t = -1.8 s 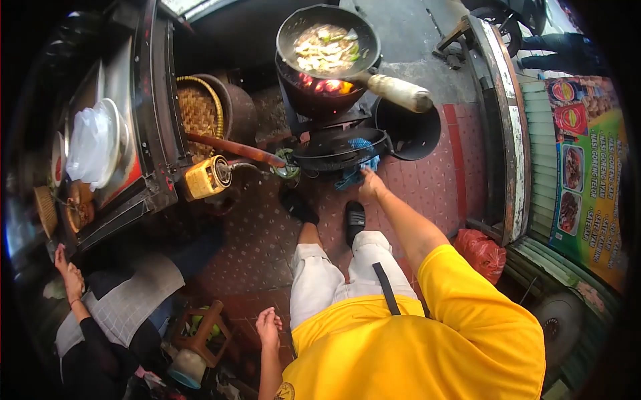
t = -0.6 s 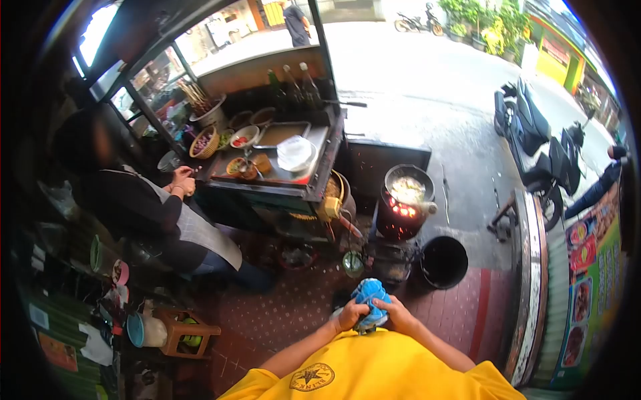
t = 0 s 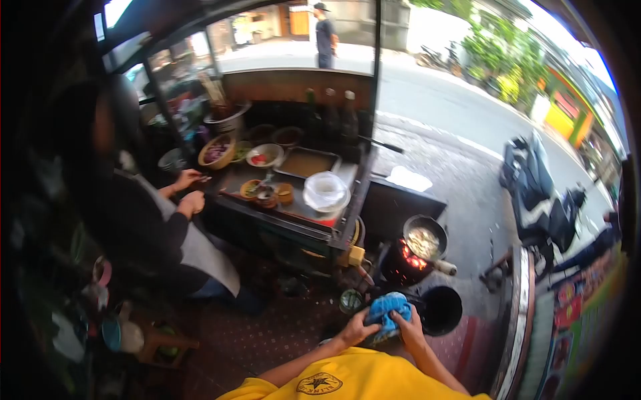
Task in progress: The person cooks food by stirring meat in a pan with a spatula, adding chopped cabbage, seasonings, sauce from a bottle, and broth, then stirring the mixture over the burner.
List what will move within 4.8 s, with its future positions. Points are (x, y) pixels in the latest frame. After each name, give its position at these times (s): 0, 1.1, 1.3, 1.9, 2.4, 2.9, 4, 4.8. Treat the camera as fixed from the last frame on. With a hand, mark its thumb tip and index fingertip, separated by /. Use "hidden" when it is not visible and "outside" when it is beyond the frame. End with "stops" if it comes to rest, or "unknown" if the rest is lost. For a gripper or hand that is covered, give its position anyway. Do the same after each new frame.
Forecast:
blue striped cloth: (389, 311) (384, 310) (383, 314) (368, 311) (364, 313) (402, 337) (399, 321) (399, 321)
ladle with long wooden handle: (363, 272) (363, 272) (363, 272) (363, 272) (363, 272) (363, 272) (362, 250) (364, 238)
left hand: (379, 328)/(382, 315) (387, 312)/(386, 307) (387, 317)/(384, 310) (367, 313)/(367, 308) (373, 313)/(376, 309) (341, 331)/(338, 326) (317, 351)/(315, 348) (311, 263)/(310, 268)
right hand: (392, 315)/(395, 307) (399, 302)/(395, 300) (394, 300)/(388, 305) (387, 297)/(387, 294) (374, 322)/(377, 303) (412, 336)/(412, 335) (381, 278)/(379, 276) (379, 256)/(378, 260)

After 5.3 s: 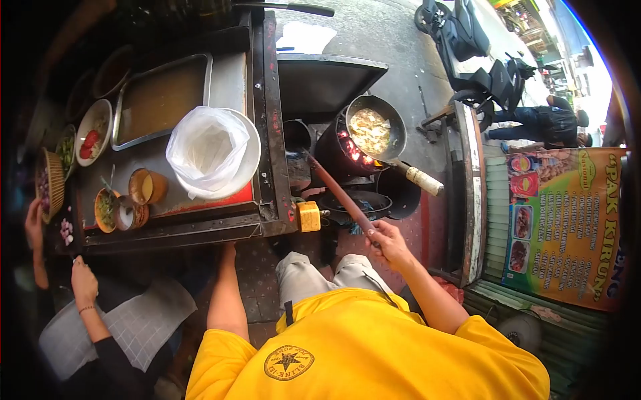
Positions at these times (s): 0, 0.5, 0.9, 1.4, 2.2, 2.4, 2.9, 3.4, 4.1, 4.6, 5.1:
ladle with long wooden handle: (329, 182) (340, 170) (293, 164) (284, 158) (297, 158) (309, 161) (345, 184) (461, 171) (354, 173) (297, 172) (325, 181)
round woven bamboo lid: hidden (248, 282) (272, 320) (255, 316) (258, 313) (258, 309) (262, 297) (268, 285) (252, 296) (250, 310) (244, 283)
left hand: (225, 228)/(230, 236) (247, 309)/(256, 316) (275, 341)/(283, 347) (269, 343)/(278, 348) (267, 336)/(276, 342) (266, 330)/(276, 335) (265, 315)/(274, 321) (262, 304)/(270, 312) (261, 311)/(269, 317) (265, 322)/(272, 328) (251, 303)/(259, 310)
right hand: (370, 232)/(366, 228) (362, 189)/(357, 184) (304, 175)/(304, 173) (285, 168)/(284, 168) (304, 172)/(305, 169) (319, 167)/(323, 165) (375, 176)/(370, 176) (473, 192)/(468, 187) (385, 194)/(379, 183) (307, 174)/(303, 166) (349, 175)/(344, 176)

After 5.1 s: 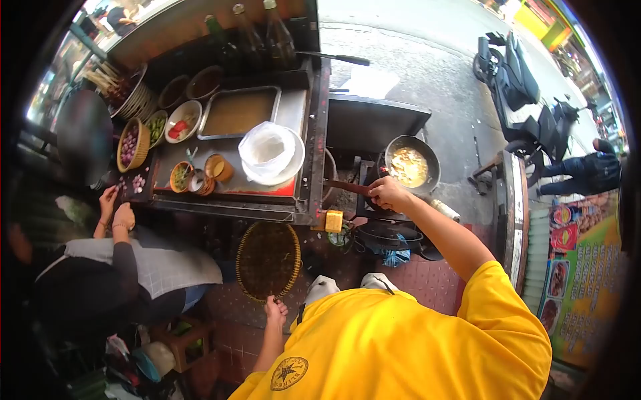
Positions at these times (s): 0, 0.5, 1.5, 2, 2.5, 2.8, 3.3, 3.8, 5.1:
ladle with long wooden handle: (344, 186) (403, 185) (449, 198) (461, 212) (449, 217) (445, 214) (447, 178) (439, 192) (457, 184)
round woven bamboo lid: (268, 261) (256, 232) (312, 174) stops
left hand: (272, 294)/(276, 302) (262, 243)/(269, 251) (306, 296)/(304, 296) (318, 286)/(316, 283) (316, 312)/(314, 304) (327, 304)/(327, 303) (351, 309)/(348, 305) (341, 311)/(339, 310) (340, 313)/(338, 308)
right hand: (372, 193)/(369, 194) (459, 214)/(455, 212) (467, 254)/(472, 246) (467, 273)/(472, 263) (458, 278)/(462, 265) (461, 270)/(462, 257) (475, 228)/(474, 214) (465, 235)/(459, 227) (478, 238)/(478, 222)

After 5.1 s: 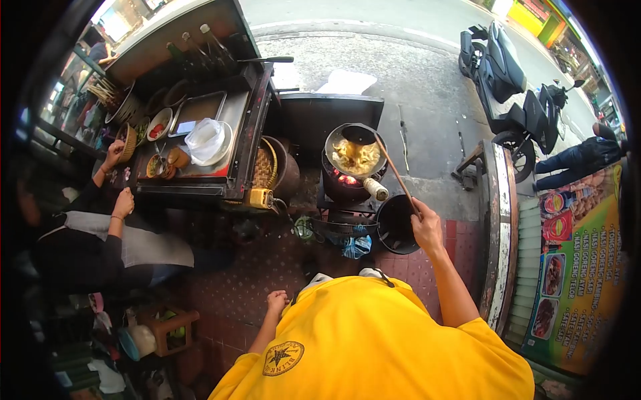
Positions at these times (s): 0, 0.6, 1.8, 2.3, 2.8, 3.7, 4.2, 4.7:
ladle with long wooden handle: (387, 158) (381, 172) (273, 191) stops
long black charcoal scoop: hidden hidden (392, 233) (394, 229) (419, 228) (414, 224) (424, 229) (442, 225)
left hand: (285, 295)/(285, 291) (284, 298)/(284, 294) (259, 300)/(260, 298) (290, 325)/(288, 324) (304, 311)/(302, 311) (315, 307)/(313, 306) (353, 220)/(359, 228) (371, 184)/(375, 188)
right hand: (414, 214)/(413, 197) (426, 224)/(419, 205) (380, 257)/(379, 262) (388, 234)/(381, 235) (411, 243)/(407, 247) (416, 239)/(414, 240) (437, 257)/(432, 257) (458, 263)/(453, 262)

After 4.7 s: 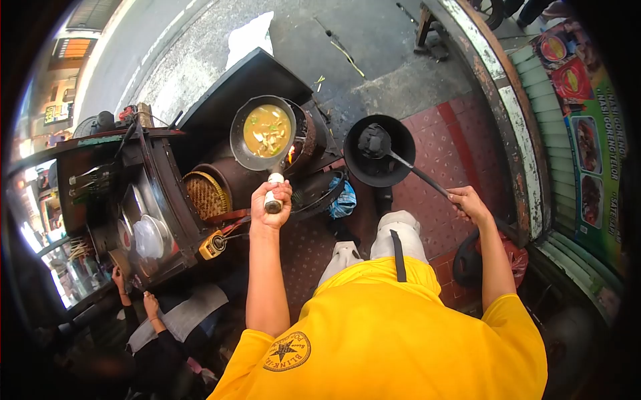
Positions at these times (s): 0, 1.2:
long black charcoal scoop: (403, 162) (310, 131)
wok with pale handle: (263, 132) (239, 147)
left hand: (274, 184)/(285, 180) (246, 217)/(256, 211)
right hand: (451, 195)/(445, 192) (350, 162)/(350, 149)

